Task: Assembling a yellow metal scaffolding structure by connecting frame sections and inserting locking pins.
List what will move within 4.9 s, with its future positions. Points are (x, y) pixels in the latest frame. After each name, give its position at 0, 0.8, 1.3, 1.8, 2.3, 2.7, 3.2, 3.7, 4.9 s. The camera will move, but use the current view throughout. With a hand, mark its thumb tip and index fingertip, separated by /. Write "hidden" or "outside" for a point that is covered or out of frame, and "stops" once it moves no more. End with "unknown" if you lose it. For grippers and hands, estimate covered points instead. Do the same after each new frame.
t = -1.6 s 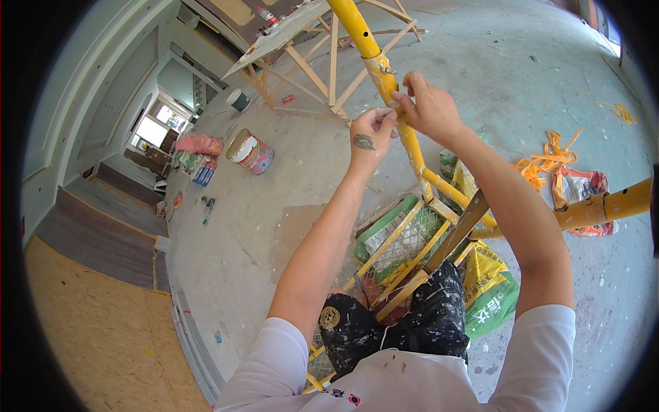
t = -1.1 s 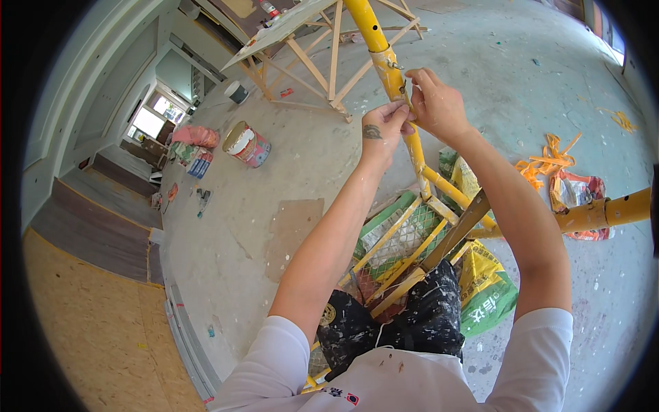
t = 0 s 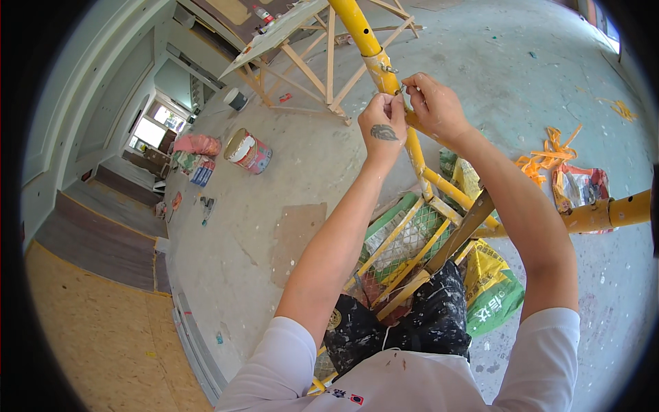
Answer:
left hand: (399, 95)/(399, 106) (394, 107)/(391, 114) (400, 102)/(409, 107) (399, 99)/(401, 104) (400, 95)/(391, 105) (398, 96)/(393, 107) (391, 99)/(387, 107) (389, 99)/(384, 108) (380, 101)/(374, 105)
right hand: (414, 92)/(409, 86) (409, 93)/(407, 91) (405, 92)/(407, 103) (408, 96)/(409, 105) (403, 90)/(405, 98) (401, 90)/(404, 97) (396, 90)/(400, 98) (394, 90)/(396, 98) (395, 99)/(397, 107)

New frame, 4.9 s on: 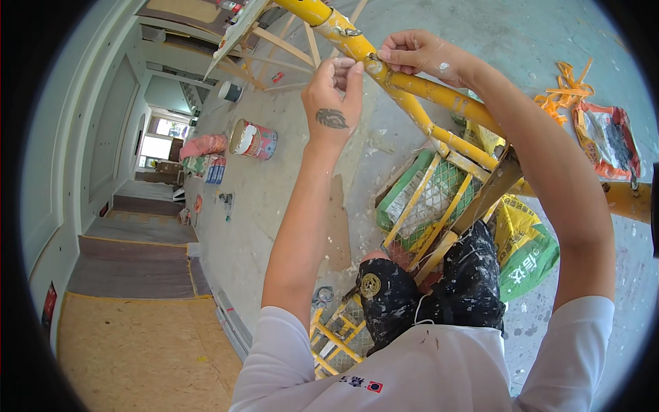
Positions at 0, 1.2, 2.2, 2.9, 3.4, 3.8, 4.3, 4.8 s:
left hand: (360, 64)/(356, 70) (364, 54)/(360, 64) (386, 58)/(375, 74) (371, 62)/(377, 72) (374, 57)/(364, 67) (373, 57)/(367, 76) (357, 54)/(345, 57) (361, 46)/(357, 50)
right hand: (378, 58)/(384, 66) (376, 49)/(380, 56) (378, 42)/(382, 43) (372, 45)/(384, 57) (385, 46)/(385, 46) (380, 46)/(387, 55) (377, 38)/(384, 46) (376, 40)/(385, 47)

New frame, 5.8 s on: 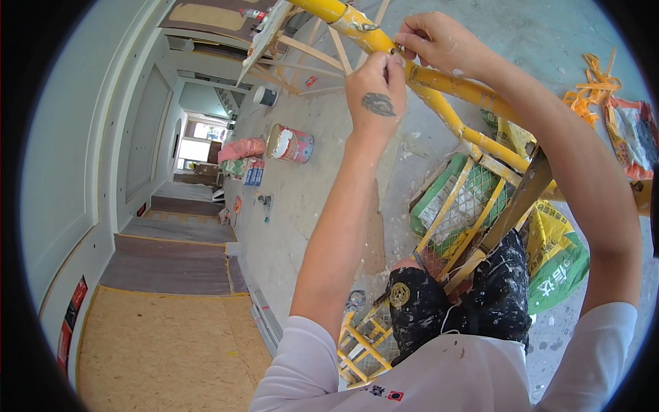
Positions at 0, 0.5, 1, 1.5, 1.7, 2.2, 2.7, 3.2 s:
small metal locking pin: (395, 50) (394, 51) (394, 55) (406, 67) (411, 72) (424, 86) hidden hidden
left hand: (396, 57)/(394, 71) (395, 60)/(393, 73) (400, 60)/(404, 79) (361, 111)/(382, 127) (361, 149)/(383, 160) (416, 91)/(444, 120) (373, 41)/(395, 38) (385, 38)/(400, 36)
right hand: (395, 40)/(407, 49) (360, 44)/(388, 37) (363, 47)/(390, 45) (369, 47)/(397, 45) (376, 53)/(401, 53) (430, 79)/(429, 100) (396, 90)/(404, 102) (426, 11)/(419, 36)

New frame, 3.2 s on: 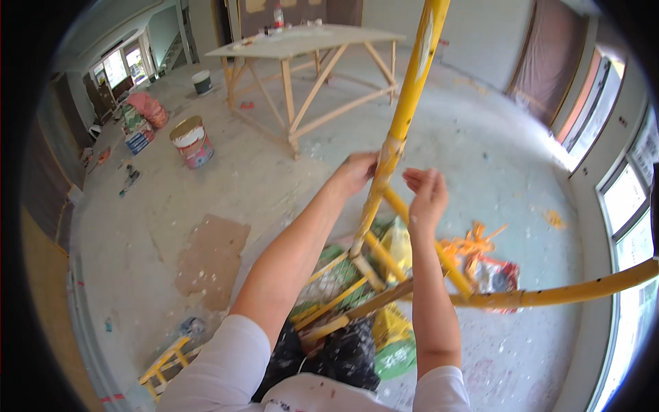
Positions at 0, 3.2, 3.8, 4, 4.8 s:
left hand: (383, 151)/(390, 157) (427, 73)/(398, 80) (434, 84)/(410, 93) (426, 77)/(403, 87) (427, 76)/(401, 81)
right hand: (433, 170)/(415, 174) (427, 167)/(421, 176) (400, 157)/(403, 170) (400, 156)/(403, 170) (407, 155)/(412, 168)

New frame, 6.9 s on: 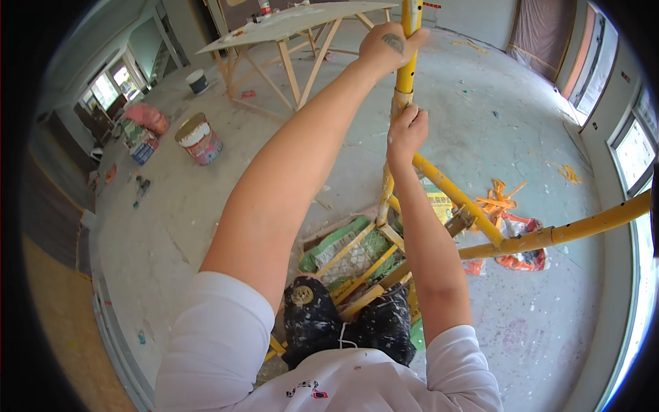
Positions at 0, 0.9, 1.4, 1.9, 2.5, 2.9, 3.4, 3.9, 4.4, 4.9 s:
metal wing screw: (410, 106) hidden hidden hidden (369, 101) (369, 101) (369, 101) (369, 101) (369, 101) hidden
left hand: (430, 36)/(407, 51) (420, 32)/(401, 44) (415, 32)/(395, 43) (416, 27)/(396, 40) (370, 245)/(373, 244) (395, 300)/(392, 269) (372, 223)/(380, 230) (377, 147)/(389, 157) (367, 52)/(355, 60) (391, 13)/(394, 34)
right hand: (415, 105)/(409, 116) (407, 102)/(403, 115) (402, 102)/(398, 110) (402, 101)/(405, 107) (383, 266)/(379, 278) (391, 292)/(384, 293) (434, 282)/(425, 290) (439, 179)/(431, 192) (390, 99)/(405, 109) (387, 106)/(400, 118)

